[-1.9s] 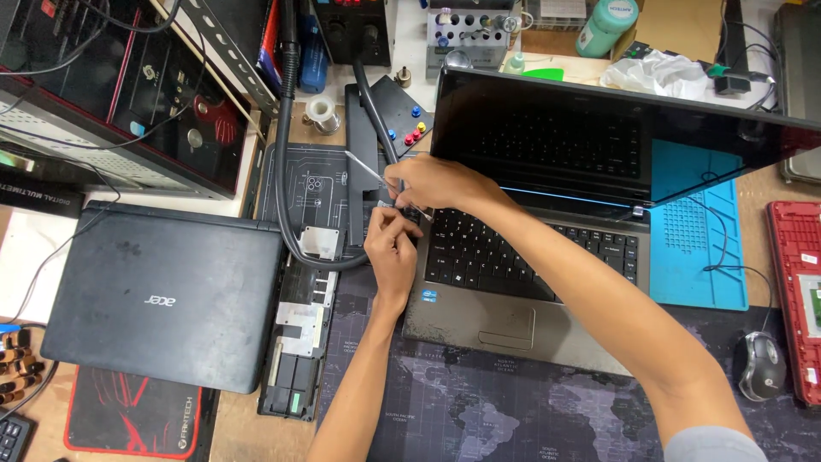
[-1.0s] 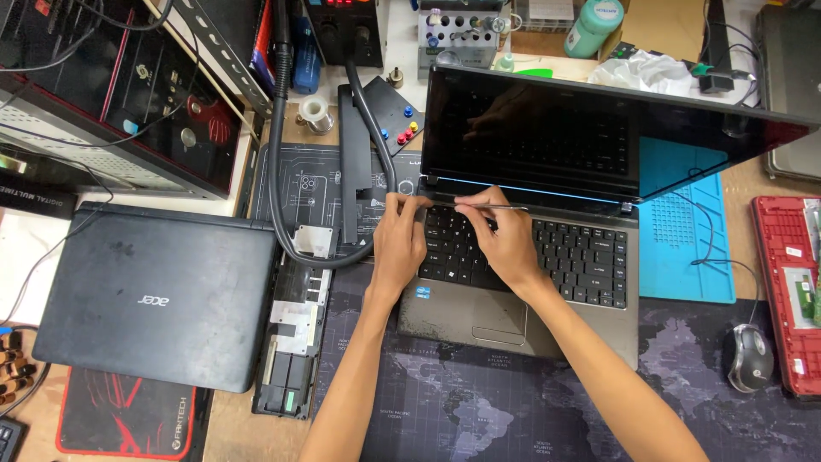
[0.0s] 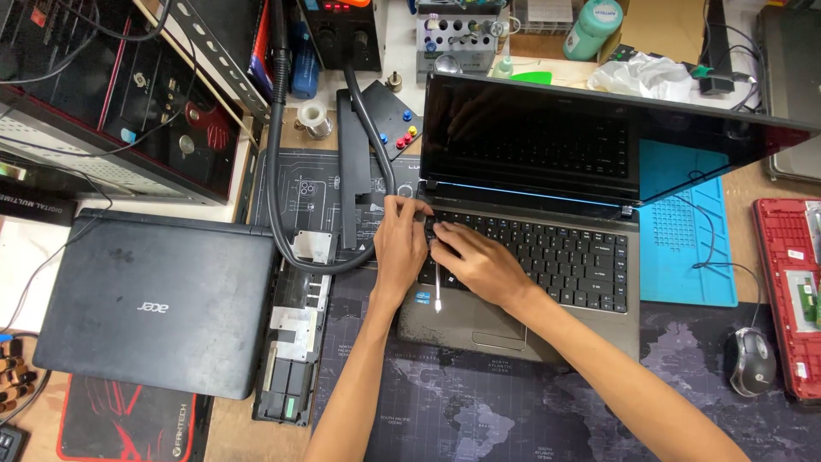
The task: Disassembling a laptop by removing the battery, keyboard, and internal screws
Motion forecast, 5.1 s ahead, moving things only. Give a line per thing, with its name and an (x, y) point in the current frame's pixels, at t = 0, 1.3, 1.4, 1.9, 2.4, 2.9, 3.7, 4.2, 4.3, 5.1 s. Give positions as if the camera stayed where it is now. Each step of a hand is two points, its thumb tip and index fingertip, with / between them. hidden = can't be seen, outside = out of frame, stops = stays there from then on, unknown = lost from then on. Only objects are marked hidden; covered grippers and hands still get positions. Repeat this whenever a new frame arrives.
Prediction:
laptop keyboard with silver back: (526, 259) (526, 259) (526, 259) (526, 259) (526, 259) (526, 259) (526, 256) (528, 260) (536, 260) (529, 320)
thin metal pry tool: (437, 272) (643, 249) (703, 258) (703, 263) (711, 262) (711, 257) (719, 258) (729, 265) (733, 267) (778, 260)
left hand: (410, 221)/(427, 217) (420, 229)/(439, 213) (445, 232)/(460, 213) (546, 249)/(544, 223) (575, 231)/(546, 224) (577, 233)/(550, 229) (577, 227)/(550, 224) (566, 241)/(553, 231) (576, 242)/(565, 232) (559, 359)/(554, 350)
right hand: (442, 248)/(430, 240) (608, 235)/(594, 237) (667, 244)/(658, 245) (680, 251)/(672, 250) (681, 250)/(675, 250) (690, 250)/(682, 249) (705, 254)/(695, 250) (717, 262)/(705, 252) (720, 264)/(711, 253) (759, 264)/(734, 254)

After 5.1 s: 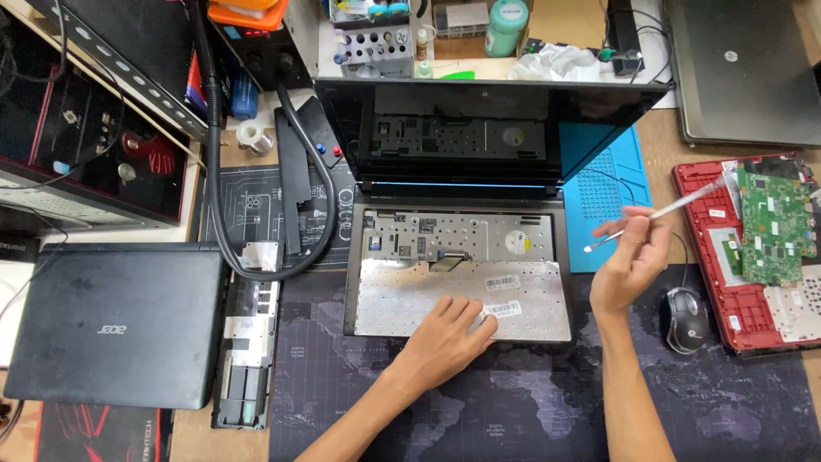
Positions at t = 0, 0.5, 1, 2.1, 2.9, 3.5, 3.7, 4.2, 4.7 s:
Acer laptop with grey palm rest: (459, 216) (470, 214) (468, 232) (476, 241) (474, 242) (467, 238) stops
thin metal pry tool: (661, 213) (477, 98) (492, 250) (410, 76) (393, 37) hidden hidden hidden hidden
left hand: (492, 334)/(484, 324) (381, 252)/(389, 256) (320, 187)/(349, 165) (318, 187)/(359, 174) (319, 185)/(358, 173) (316, 184)/(355, 174) (327, 189)/(351, 171) (478, 314)/(472, 280) (471, 314)/(475, 286)
right hand: (645, 219)/(627, 214) (490, 128)/(499, 140) (500, 269)/(500, 272) (408, 62)/(413, 50) (394, 42)/(401, 45) (388, 78)/(386, 77) (414, 204)/(416, 203) (509, 272)/(512, 252) (515, 204)/(516, 188)

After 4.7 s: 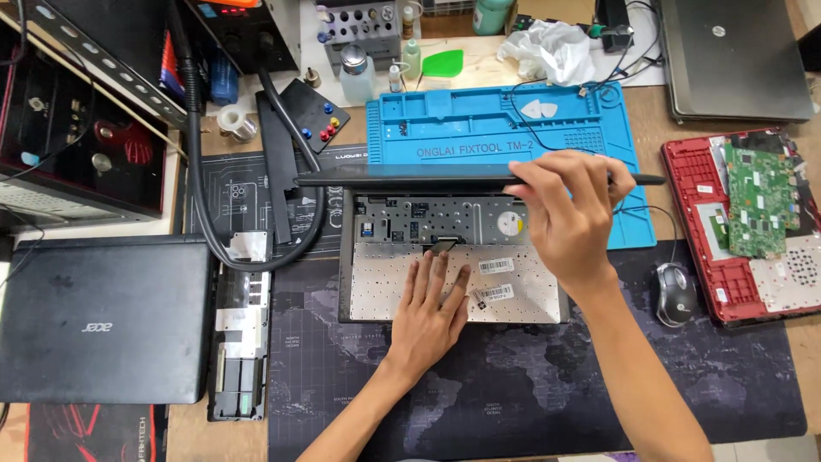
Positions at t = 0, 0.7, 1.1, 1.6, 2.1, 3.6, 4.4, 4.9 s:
laptop keyboard with silver back: (455, 285) (451, 288) (454, 288) (452, 288) (452, 289) (444, 297) (338, 337) (278, 388)
left hand: (466, 297)/(470, 269) (467, 299)/(470, 274) (467, 303)/(468, 274) (469, 305)/(469, 275) (468, 305)/(469, 275) (425, 290)/(442, 275) (288, 300)/(285, 274) (235, 325)/(240, 305)
right hand: (512, 183)/(512, 167) (464, 245)/(463, 247) (478, 248)/(460, 241) (479, 247)/(462, 242) (473, 249)/(453, 236) (447, 349)/(440, 280) (345, 373)/(345, 317) (308, 396)/(294, 369)

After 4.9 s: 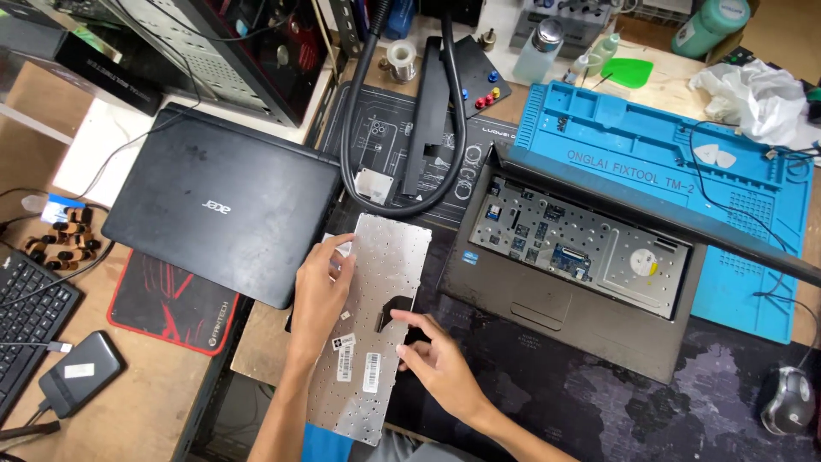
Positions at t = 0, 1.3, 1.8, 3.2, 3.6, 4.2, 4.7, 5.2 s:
Acer laptop with grey palm rest: (580, 263) (580, 263) (580, 263) (580, 263) (578, 248) (576, 254) (598, 259) (592, 259)
laptop keyboard with silver back: (369, 329) (352, 278) (346, 276) (345, 269) stops
long black laptop battery: (430, 115) (430, 115) (431, 109) (441, 95) stops
left hand: (349, 254)/(356, 237) (364, 215)/(370, 204) (401, 243)/(368, 197) (422, 240)/(393, 192) (499, 234)/(500, 207) (497, 221)/(515, 200) (517, 218)/(532, 201) (495, 196)/(508, 172)
right hand: (398, 348)/(389, 318) (377, 302)/(376, 280) (400, 172)/(404, 166) (488, 276)/(486, 256) (663, 270)/(675, 255) (699, 286)/(714, 273) (719, 287)/(733, 282) (729, 279)/(742, 269)

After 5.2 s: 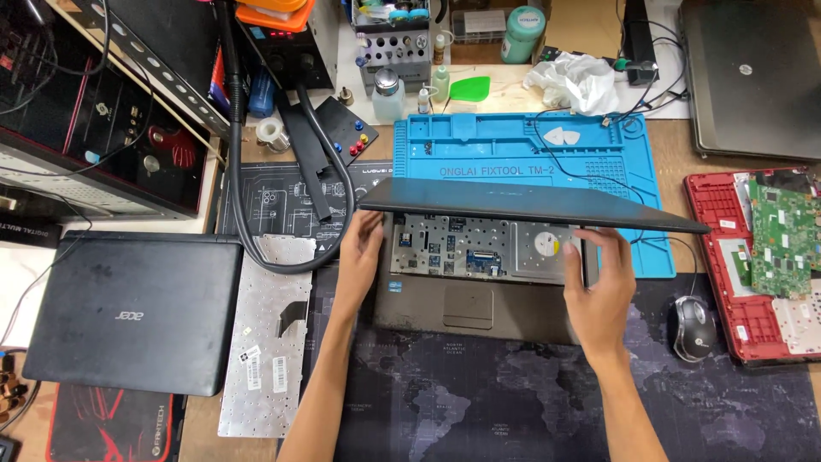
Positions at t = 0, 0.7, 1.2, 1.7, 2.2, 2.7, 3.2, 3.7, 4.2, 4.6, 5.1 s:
Acer laptop with grey palm rest: (488, 257) (485, 256) (484, 254) (493, 262) (491, 267) (501, 252) (525, 195) (521, 168) (477, 242) stops
left hand: (378, 229)/(382, 205) (377, 208)/(382, 185) (373, 209)/(379, 190) (363, 254)/(378, 232) (412, 333)/(425, 295) (420, 319)/(408, 278) (421, 195)/(378, 154) (384, 173)/(376, 156) (382, 209)/(371, 208) (393, 213)/(370, 200) (460, 240)/(450, 209)
right hand: (572, 243)/(578, 232) (524, 227)/(524, 209) (529, 233)/(521, 221) (504, 332)/(491, 324) (496, 345)/(494, 327) (563, 339)/(579, 312) (641, 207)/(659, 185) (665, 178)/(665, 162) (582, 187)/(582, 189) (560, 205)/(585, 190) (634, 281)/(664, 262)

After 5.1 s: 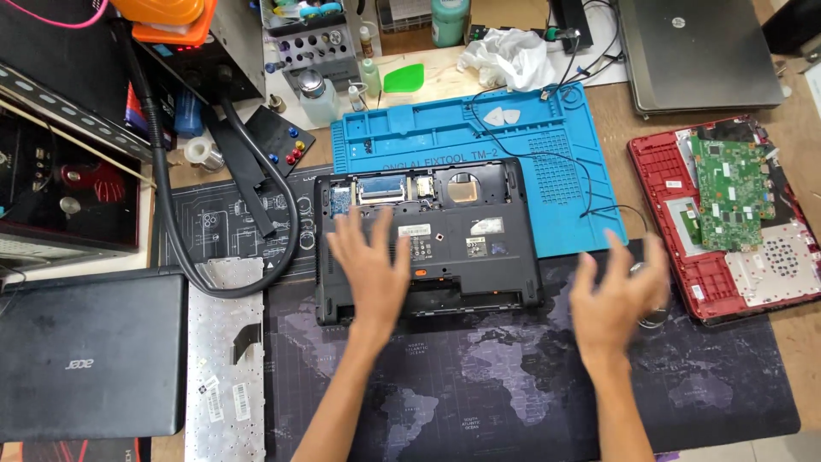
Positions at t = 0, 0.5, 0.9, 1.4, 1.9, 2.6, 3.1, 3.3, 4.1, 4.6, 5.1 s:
black wired mouse: (648, 298) (586, 296) (586, 300) (596, 298) (598, 298) (585, 297) (586, 297) (592, 295) (593, 297) (587, 297) (585, 298)
left hand: (406, 239)/(390, 209) (478, 281)/(467, 244) stops
right hand: (585, 257)/(610, 235) (570, 308)/(575, 279) (568, 308)/(574, 281) (579, 309)/(584, 282) (580, 309)/(587, 284) (570, 312)/(569, 285) (569, 311)/(570, 283) (574, 309)/(576, 282) (576, 311)/(576, 284) (569, 309)/(572, 282) (567, 309)/(571, 282)

